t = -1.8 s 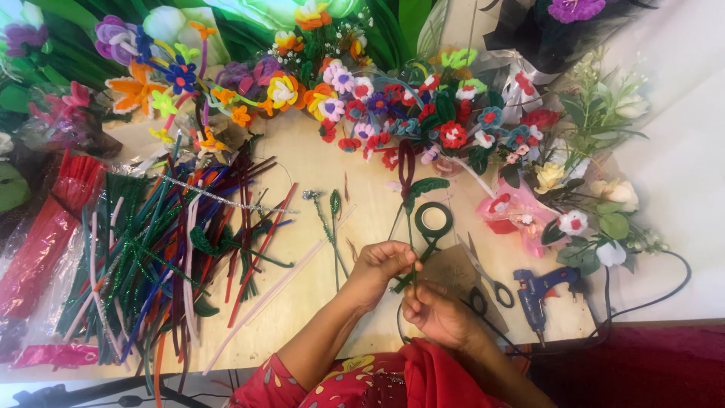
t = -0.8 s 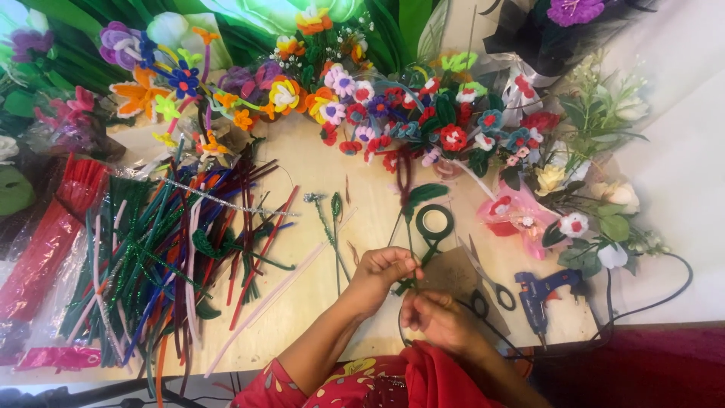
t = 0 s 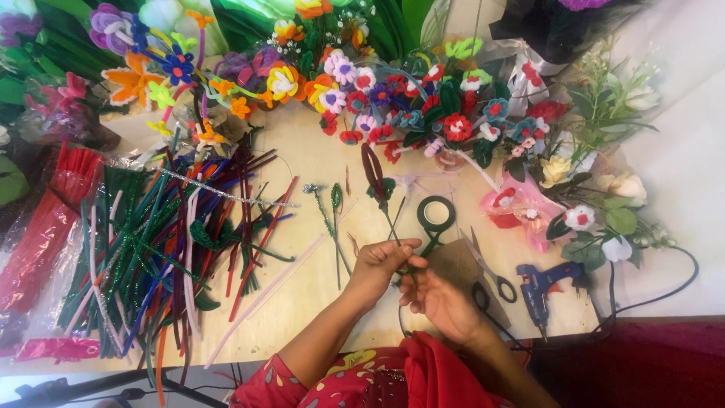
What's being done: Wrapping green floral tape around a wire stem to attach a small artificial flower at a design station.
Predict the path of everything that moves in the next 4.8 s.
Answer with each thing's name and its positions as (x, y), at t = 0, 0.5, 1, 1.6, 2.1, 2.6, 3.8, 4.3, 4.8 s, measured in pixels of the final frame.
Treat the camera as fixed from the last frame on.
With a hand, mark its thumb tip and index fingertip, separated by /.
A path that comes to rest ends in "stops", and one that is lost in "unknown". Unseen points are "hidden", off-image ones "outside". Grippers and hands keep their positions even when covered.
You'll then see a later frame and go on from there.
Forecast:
maroon bud stem with green leaf: (385, 209) (387, 215) (400, 222) (423, 221) (400, 225) (412, 232) (392, 210) stops
silver-tipped glittery green stem: (327, 223) (327, 223) (327, 223) (327, 223) (327, 223) (327, 223) (365, 225) (350, 232) (352, 240)
white flower on wire stem: (398, 215) (398, 215) (398, 215) (392, 222) (377, 232) (397, 234) hidden (370, 214) (370, 214)
glittery green leaf on stem: (336, 227) (336, 227) (336, 227) (336, 227) (336, 227) (336, 227) (376, 223) (405, 219) (380, 219)
left hand: (410, 247)/(421, 243) (407, 253)/(412, 244) (401, 256)/(413, 266) (384, 242)/(387, 252) (395, 270)/(392, 270) (393, 277)/(397, 273) (378, 262)/(378, 264) (355, 254)/(356, 260) (401, 262)/(408, 256)
right hand: (429, 272)/(407, 280) (408, 289)/(409, 297) (402, 293)/(400, 303) (422, 290)/(420, 301) (397, 291)/(395, 295) (394, 295)/(394, 304) (385, 282)/(375, 282) (406, 278)/(397, 276) (405, 274)/(394, 273)

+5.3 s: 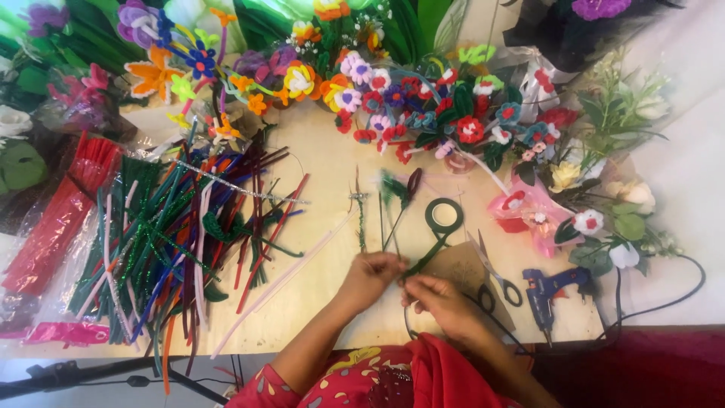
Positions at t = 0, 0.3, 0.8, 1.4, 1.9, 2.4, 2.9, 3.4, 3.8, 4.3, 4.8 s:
silver-tipped glittery green stem: (362, 236) (362, 235) (361, 230) (371, 222) (365, 218) (374, 213) (388, 209) stops
glittery green leaf on stem: (392, 224) (410, 232) stops
left hand: (403, 266)/(409, 267) (370, 251)/(363, 251) (369, 252)/(364, 260) (383, 246)/(382, 243) (390, 250)/(383, 254) (399, 256)/(404, 250) (407, 256)/(412, 250) (412, 257)/(405, 262) (410, 255)/(406, 262) (409, 254)/(403, 261) (411, 260)/(414, 256)
right hand: (410, 286)/(398, 286) (412, 286)/(409, 292) (409, 281)/(402, 275) (396, 292)/(391, 298) (407, 287)/(397, 282) (417, 281)/(406, 280) (425, 280)/(417, 284) (418, 286)/(416, 282) (420, 287)/(417, 288) (416, 290)/(418, 264) (417, 282)/(411, 279)

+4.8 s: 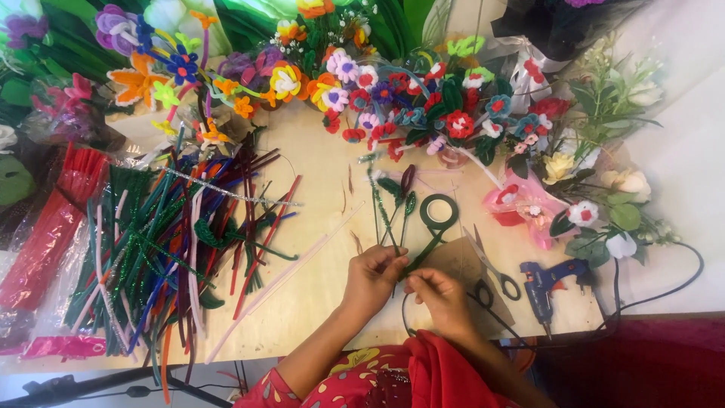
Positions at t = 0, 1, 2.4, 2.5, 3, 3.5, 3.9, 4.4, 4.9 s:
silver-tipped glittery green stem: (382, 211) (365, 218) (372, 214) (374, 213) (381, 211) (367, 209) (378, 208) stops
left hand: (405, 259)/(408, 256) (397, 253)/(394, 243) (404, 258)/(401, 264) (403, 258)/(402, 259) (400, 261)/(409, 258) (402, 258)/(389, 267) (403, 260)/(396, 269) (401, 260)/(400, 267) (400, 256)/(391, 270)

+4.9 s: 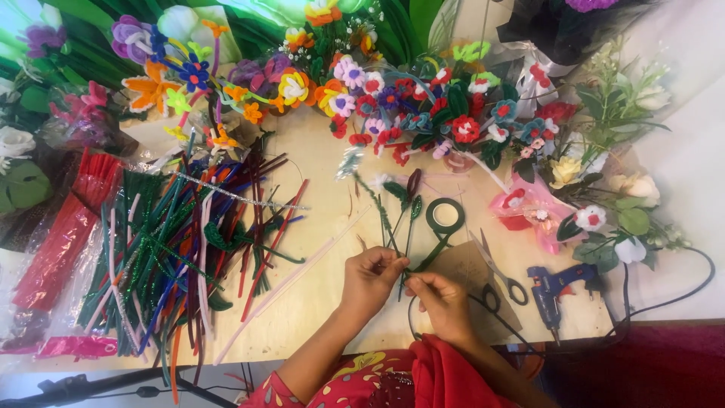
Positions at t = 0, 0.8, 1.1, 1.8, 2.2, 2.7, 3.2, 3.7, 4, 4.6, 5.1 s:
silver-tipped glittery green stem: (382, 214) (387, 216) (391, 211) (379, 211) (373, 210) (373, 217) (380, 215) (369, 224) (353, 216) (364, 217) (350, 215)
left hand: (406, 260)/(397, 273) (405, 268)/(412, 267) (404, 270)/(416, 265) (403, 264)/(410, 255) (403, 267)/(404, 275) (398, 265)/(403, 254) (403, 272)/(408, 261) (396, 276)/(399, 268) (362, 265)/(372, 259) (385, 269)/(389, 261) (355, 263)/(355, 254)
right hand: (414, 283)/(408, 282) (410, 297)/(408, 303) (409, 299)/(407, 299) (419, 281)/(398, 290) (412, 290)/(403, 294) (417, 280)/(402, 285) (407, 291)/(399, 296) (398, 293)/(396, 302) (405, 296)/(394, 295) (389, 297)/(391, 295) (402, 306)/(395, 303)

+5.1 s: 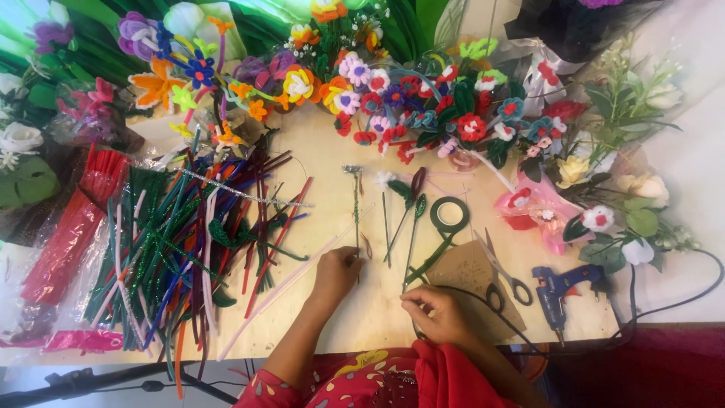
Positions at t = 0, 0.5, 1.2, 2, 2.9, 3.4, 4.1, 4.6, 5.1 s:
maroon bud stem with green leaf: (407, 210) (407, 210) (395, 203) (350, 209) (346, 222) stops
silver-tipped glittery green stem: (356, 214) (375, 215) stops
white flower on wire stem: (385, 212) (385, 212) (385, 212) (385, 212) (382, 214) (390, 227) (370, 227) stops
left hand: (359, 261)/(360, 252) (378, 242)/(371, 253) (374, 259)/(379, 260) (337, 259)/(340, 267) (393, 243)/(381, 253) (404, 262)/(399, 271) (405, 262)/(393, 274) stops
right hand: (406, 306)/(399, 302) (414, 313)/(407, 308) (414, 319)/(408, 317) (417, 321)/(409, 321) (415, 325)/(408, 326) (416, 280)/(398, 285) (418, 291)/(416, 289) (417, 294)/(419, 290) (421, 291)/(413, 281)

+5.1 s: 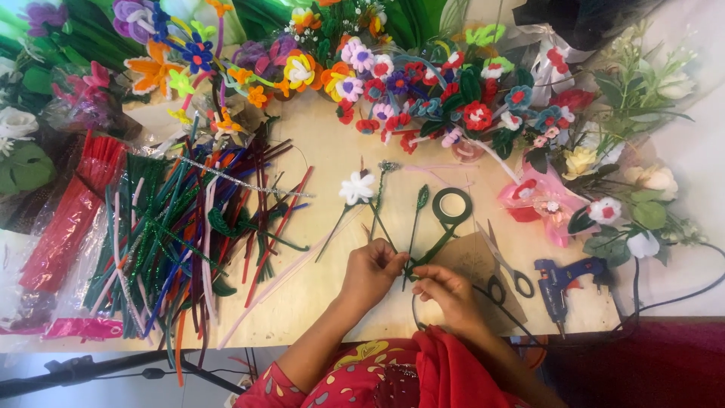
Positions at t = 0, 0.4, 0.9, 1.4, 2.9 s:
white flower on wire stem: (377, 219) (380, 222) (375, 221) (376, 226) (408, 216)
left hand: (406, 255)/(394, 267) (406, 258)/(392, 269) (404, 256)/(393, 269) (408, 262)/(403, 253) (411, 272)/(412, 267)
right hand: (422, 283)/(414, 273) (413, 285)/(410, 280) (413, 286)/(413, 286) (418, 286)/(423, 286) (406, 304)/(404, 311)

